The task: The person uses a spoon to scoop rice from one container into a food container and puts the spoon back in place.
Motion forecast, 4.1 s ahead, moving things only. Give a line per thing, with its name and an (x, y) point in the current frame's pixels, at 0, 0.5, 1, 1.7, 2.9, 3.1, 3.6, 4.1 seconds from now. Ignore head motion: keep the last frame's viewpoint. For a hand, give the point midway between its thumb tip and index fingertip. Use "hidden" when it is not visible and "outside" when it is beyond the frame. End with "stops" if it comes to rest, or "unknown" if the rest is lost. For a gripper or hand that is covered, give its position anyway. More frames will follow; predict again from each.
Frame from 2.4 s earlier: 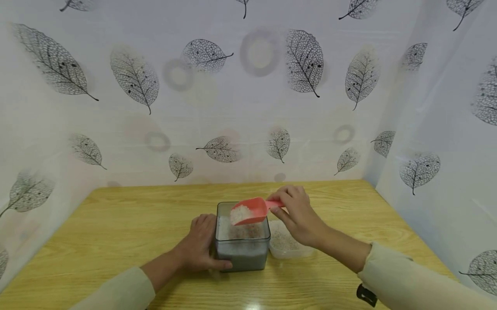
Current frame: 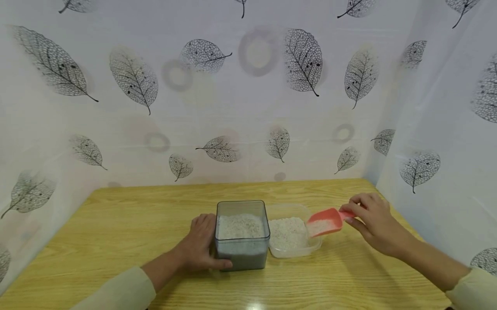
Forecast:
red plastic scoop: (328, 221) (329, 218) (308, 199) (254, 208) (251, 219) (248, 218) (252, 202) (287, 190)
right hand: (342, 217) (343, 215) (324, 197) (261, 195) (258, 210) (260, 209) (267, 199) (303, 189)

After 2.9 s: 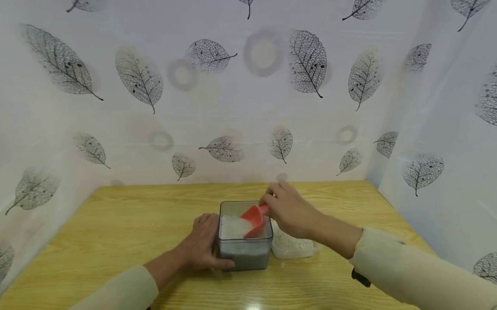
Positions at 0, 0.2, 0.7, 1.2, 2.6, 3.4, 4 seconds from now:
red plastic scoop: (254, 219) (251, 218) (255, 203) (291, 191) (313, 218) (309, 207) (267, 203)
right hand: (261, 210) (263, 210) (270, 199) (306, 190) (328, 216) (321, 204) (280, 195)

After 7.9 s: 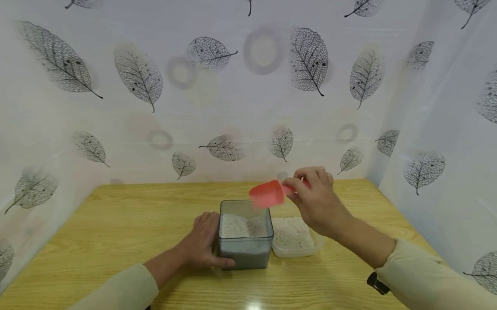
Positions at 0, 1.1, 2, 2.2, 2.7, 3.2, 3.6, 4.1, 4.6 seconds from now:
red plastic scoop: (269, 194) (242, 222) (269, 198) (284, 197) (311, 201) (321, 205) (325, 205) (314, 194) (270, 200)
right hand: (285, 190) (253, 217) (285, 196) (300, 195) (325, 200) (335, 205) (338, 203) (328, 195) (284, 196)

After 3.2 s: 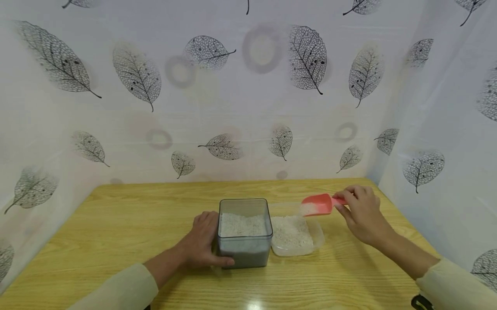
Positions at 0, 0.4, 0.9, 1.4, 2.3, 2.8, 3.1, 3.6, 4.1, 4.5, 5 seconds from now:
red plastic scoop: (320, 204) (324, 204) (312, 193) (268, 199) (237, 215) (240, 217) (240, 217) (248, 207) (264, 196) (285, 193) (301, 212)
right hand: (334, 203) (337, 202) (327, 194) (283, 195) (245, 204) (247, 210) (250, 208) (261, 202) (279, 193) (302, 191) (315, 210)

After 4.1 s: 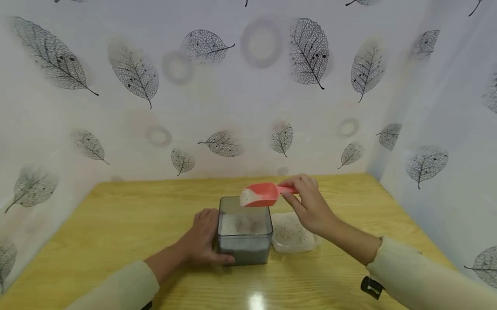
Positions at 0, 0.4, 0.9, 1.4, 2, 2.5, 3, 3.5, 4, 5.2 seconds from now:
red plastic scoop: (264, 194) (285, 191) (301, 210) (301, 225) (306, 221) (306, 198) (266, 206) (246, 225) (243, 224) (271, 200)
right hand: (280, 191) (303, 189) (316, 208) (314, 221) (321, 216) (324, 194) (278, 196) (253, 221) (251, 223) (290, 199)

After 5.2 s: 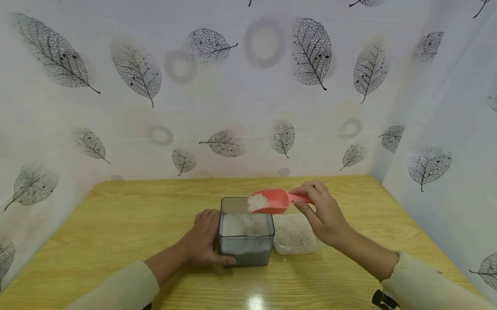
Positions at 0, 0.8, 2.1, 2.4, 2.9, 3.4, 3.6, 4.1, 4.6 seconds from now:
red plastic scoop: (273, 201) (318, 209) (337, 219) (339, 219) (338, 215) (314, 202) (296, 197) (261, 207) (254, 215)
right hand: (293, 200) (337, 209) (358, 218) (359, 217) (357, 216) (334, 203) (314, 196) (271, 201) (258, 204)

